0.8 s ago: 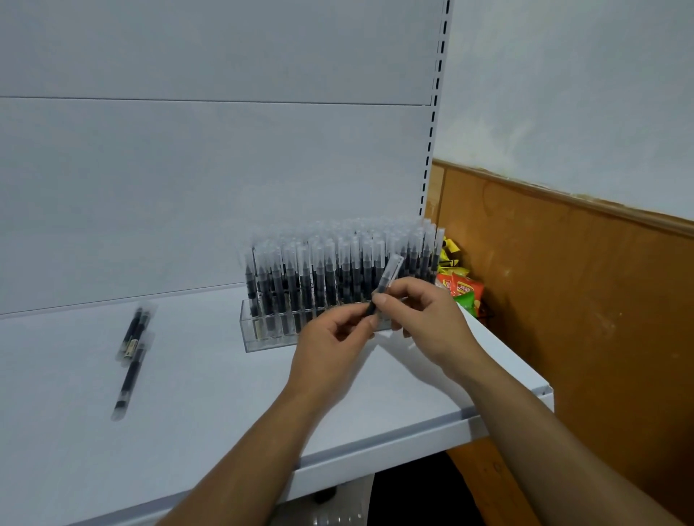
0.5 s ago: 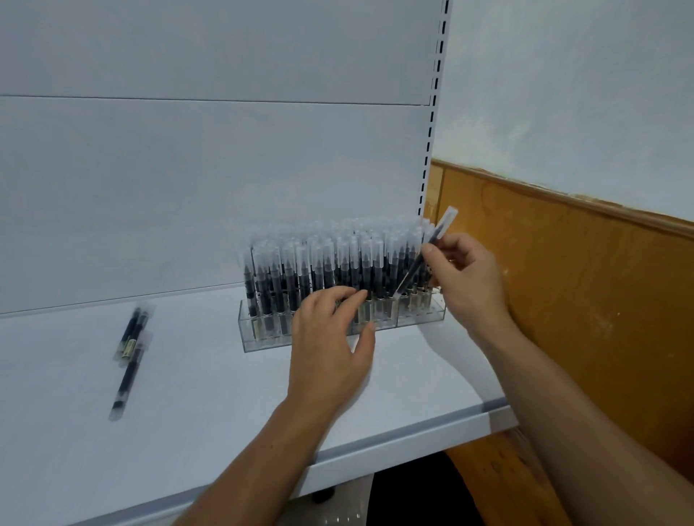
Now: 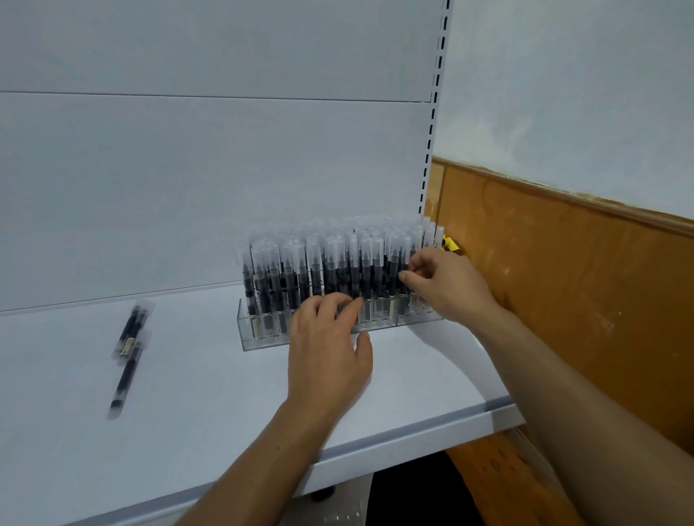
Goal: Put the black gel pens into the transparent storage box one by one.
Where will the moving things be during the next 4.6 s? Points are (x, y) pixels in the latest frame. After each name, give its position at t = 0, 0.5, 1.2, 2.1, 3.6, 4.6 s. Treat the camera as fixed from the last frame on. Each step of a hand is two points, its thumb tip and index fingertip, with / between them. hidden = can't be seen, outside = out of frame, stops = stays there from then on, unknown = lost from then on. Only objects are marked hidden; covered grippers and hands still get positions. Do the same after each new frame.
black gel pen with clear cap: (126, 379) (126, 379) hidden (138, 355) (218, 330) (434, 244)
black gel pen with clear cap: (137, 331) (137, 331) (137, 331) (129, 334) (197, 312) (404, 295)
black gel pen with clear cap: (128, 329) (128, 329) (128, 329) (123, 334) (186, 309) (395, 293)
left hand: (363, 327)/(358, 295) (362, 328)/(357, 297) (178, 349)/(185, 327) (137, 323)/(102, 335) (195, 308)/(201, 312) (407, 297)/(406, 302)
right hand: (399, 268)/(406, 269) (398, 272)/(410, 275) (265, 348)/(286, 359) (149, 354)/(165, 358) (222, 314)/(226, 312) (426, 246)/(434, 249)

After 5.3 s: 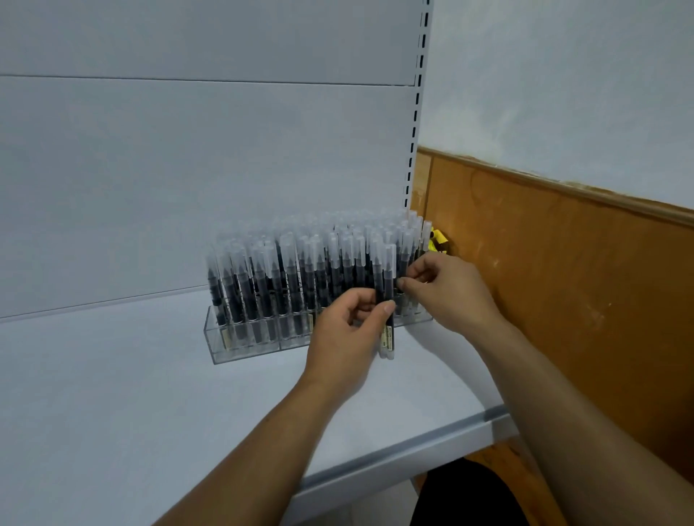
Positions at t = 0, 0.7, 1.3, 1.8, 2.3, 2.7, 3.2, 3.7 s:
black gel pen with clear cap: (389, 299) (409, 280) (414, 272) hidden hidden hidden hidden hidden
black gel pen with clear cap: (381, 297) (377, 292) (383, 289) (393, 291) (436, 252) (432, 253) (425, 273) (425, 273)
left hand: (392, 302)/(391, 305) (386, 300)/(388, 292) (388, 305)/(386, 290) (395, 306)/(400, 291) (387, 316)/(386, 289) (377, 333)/(378, 301) (378, 332)/(378, 298) (383, 334)/(382, 293)
right hand: (396, 275)/(404, 276) (411, 260)/(411, 260) (411, 258)/(417, 259) (406, 284)/(400, 286) (435, 243)/(434, 246) (432, 240)/(432, 243) (420, 266)/(428, 271) (418, 273)/(426, 275)

